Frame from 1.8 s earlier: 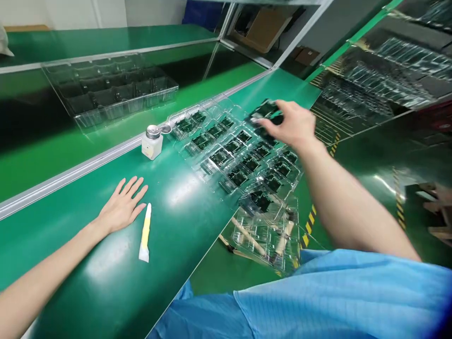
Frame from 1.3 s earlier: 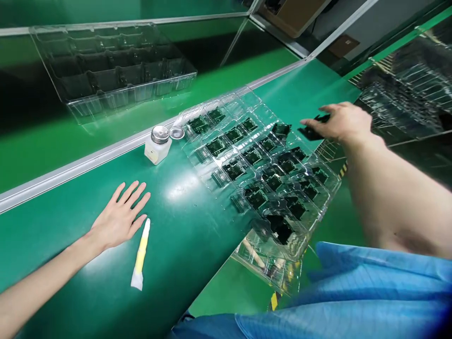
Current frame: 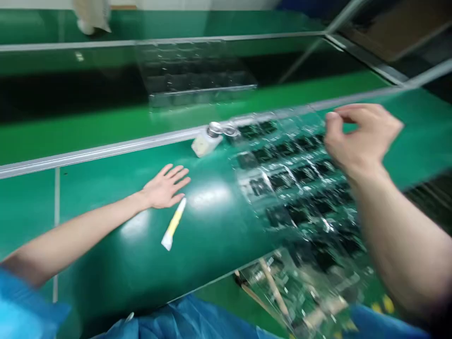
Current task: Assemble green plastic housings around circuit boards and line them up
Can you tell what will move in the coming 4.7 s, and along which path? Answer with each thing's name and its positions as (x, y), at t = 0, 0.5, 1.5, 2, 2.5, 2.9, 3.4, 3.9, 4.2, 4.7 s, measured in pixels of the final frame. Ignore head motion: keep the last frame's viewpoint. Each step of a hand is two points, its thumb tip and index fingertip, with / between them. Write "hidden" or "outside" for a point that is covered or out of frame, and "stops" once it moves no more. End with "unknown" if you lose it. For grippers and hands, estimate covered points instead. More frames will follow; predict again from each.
green plastic housing with circuit board: hidden outside outside (58, 235) (69, 241) (73, 240) (78, 237) (68, 240) stops
green plastic housing with circuit board: hidden outside outside (84, 242) (103, 235) (103, 235) (104, 238) (82, 270) (83, 274) (102, 260)
left hand: (184, 194)/(190, 180) (145, 188)/(148, 183) outside (90, 255)/(75, 241) (87, 264)/(59, 227) (66, 239)/(69, 218) (72, 230)/(79, 226) (84, 266)/(93, 245) (85, 260)/(94, 253) (58, 276)/(49, 259)
right hand: (325, 119)/(326, 120) (115, 159)/(119, 158) (74, 193)/(71, 191) unknown

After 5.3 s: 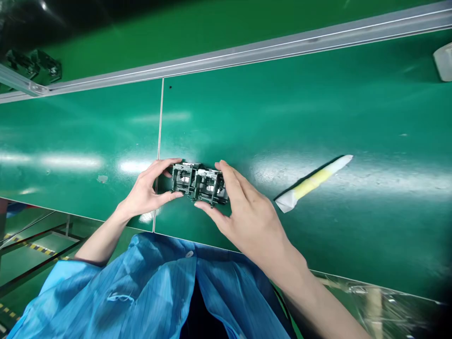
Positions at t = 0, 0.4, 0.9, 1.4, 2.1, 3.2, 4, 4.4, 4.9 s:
green plastic housing with circuit board: (184, 178) (177, 185) (181, 183) (183, 202) (182, 197) (183, 195) (185, 203) (182, 209) (188, 217)
green plastic housing with circuit board: (210, 186) (209, 200) (210, 197) (220, 204) (219, 208) (217, 208) (232, 182) stops
yellow and white cleaning swab: (314, 183) (314, 183) (314, 183) (314, 183) (314, 183) (314, 183) (314, 183) (315, 191) (241, 239)
left hand: (184, 193)/(182, 160) (180, 207)/(181, 165) (179, 200)/(177, 163) (192, 218)/(199, 167) (182, 210)/(187, 169) (184, 216)/(181, 169) (181, 217)/(181, 188) (177, 222)/(176, 192) (189, 237)/(184, 195)
right hand: (198, 197)/(211, 157) (209, 207)/(202, 172) (202, 216)/(212, 172) (228, 231)/(229, 178) (210, 235)/(223, 178) (204, 233)/(220, 178) (252, 192)/(281, 162) (307, 197)/(320, 208) (259, 249)/(238, 242)

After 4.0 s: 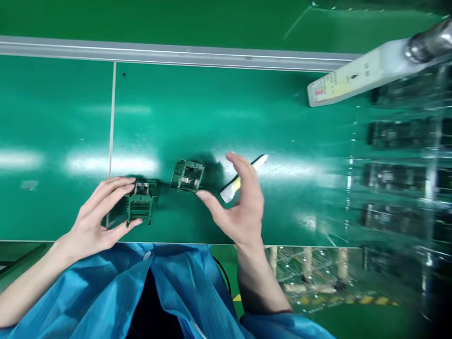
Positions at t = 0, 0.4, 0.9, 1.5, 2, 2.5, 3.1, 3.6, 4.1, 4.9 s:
green plastic housing with circuit board: (142, 201) (138, 207) (143, 215) (150, 219) (148, 218) (155, 227) (143, 213) stops
yellow and white cleaning swab: (241, 180) (246, 178) (193, 227) (177, 226) (180, 224) (167, 231) (186, 225) (171, 225) (175, 226) (188, 226)
left hand: (139, 215)/(136, 186) (134, 221)/(130, 191) (146, 235)/(138, 194) (149, 239)/(144, 199) (151, 240)/(145, 199) (154, 251)/(150, 208) (146, 235)/(138, 192) (147, 239)/(137, 195) (148, 237)/(135, 200) (147, 236)/(135, 206)
right hand: (203, 185)/(224, 157) (241, 183)/(249, 191) (207, 233)/(191, 231) (197, 228)/(179, 225) (196, 228)/(181, 221) (189, 231)/(173, 228) (205, 229)/(185, 220) (197, 227)/(176, 218) (200, 226)/(181, 224) (207, 228)/(189, 222)

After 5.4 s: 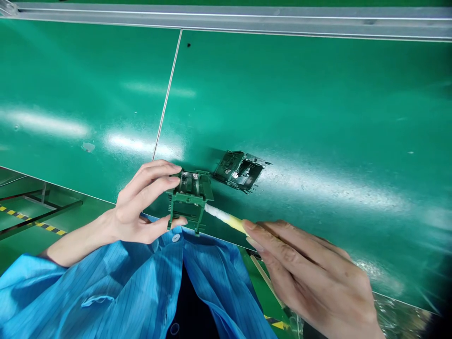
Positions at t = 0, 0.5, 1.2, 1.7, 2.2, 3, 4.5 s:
green plastic housing with circuit board: (190, 197) (178, 186) (180, 189) (180, 180) (188, 191) (189, 196) (191, 199)
green plastic housing with circuit board: (239, 171) (239, 171) (238, 171) (231, 176) (221, 197) (231, 207) (227, 212)
yellow and white cleaning swab: (238, 224) (367, 205) (304, 174) stops
left hand: (186, 220)/(182, 178) (177, 210)/(168, 162) (181, 216)/(171, 171) (173, 201)/(172, 154) (186, 207)/(187, 168) (184, 215)/(187, 168) (185, 218)/(193, 170)
right hand: (258, 231)/(238, 222) (341, 213)/(348, 189) (224, 186)/(259, 141) (219, 188)/(241, 149) (213, 210)/(227, 169) (210, 221)/(244, 172) (210, 223)/(238, 184)

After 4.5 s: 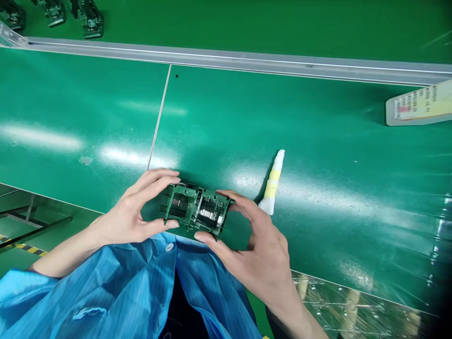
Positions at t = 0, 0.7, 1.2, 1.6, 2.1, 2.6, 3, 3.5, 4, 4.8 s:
green plastic housing with circuit board: (182, 204) (179, 163) (172, 157) (183, 167) (191, 156) (182, 164) (188, 183) (193, 184) stops
green plastic housing with circuit board: (210, 212) (243, 183) (246, 188) (246, 200) (274, 174) (262, 179) (287, 190) (302, 203) (273, 205) (251, 194)
left hand: (176, 222)/(182, 179) (160, 174)/(160, 176) (150, 164)/(145, 157) (183, 188)/(180, 169) (170, 149)/(188, 148) (164, 144)/(192, 152) (173, 212)/(177, 149) (191, 209)/(195, 155) (187, 213)/(193, 159) (189, 209)/(195, 159)
right hand: (198, 226)/(220, 189) (238, 204)/(231, 224) (242, 211)/(235, 228) (225, 212)/(262, 200) (321, 169)/(279, 155) (304, 167)/(260, 155) (278, 213)/(321, 168) (279, 218)/(398, 173) (233, 214)/(336, 187) (224, 208)/(286, 174)

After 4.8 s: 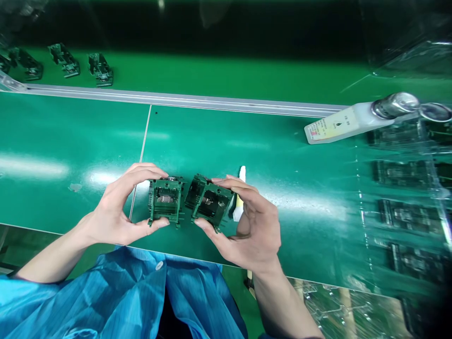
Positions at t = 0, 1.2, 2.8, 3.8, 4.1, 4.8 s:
green plastic housing with circuit board: (166, 200) (167, 195) (162, 196) (165, 196) (165, 196) (174, 195)
green plastic housing with circuit board: (210, 202) (203, 203) (202, 200) (175, 210) (187, 214) (196, 207)
left hand: (167, 220)/(167, 180) (169, 212)/(170, 179) (163, 213)/(163, 199) unknown
right hand: (195, 217)/(224, 186) (193, 217)/(215, 186) (191, 211)/(197, 208) (161, 206)/(167, 201) (179, 186)/(192, 190) (185, 220)/(194, 186)

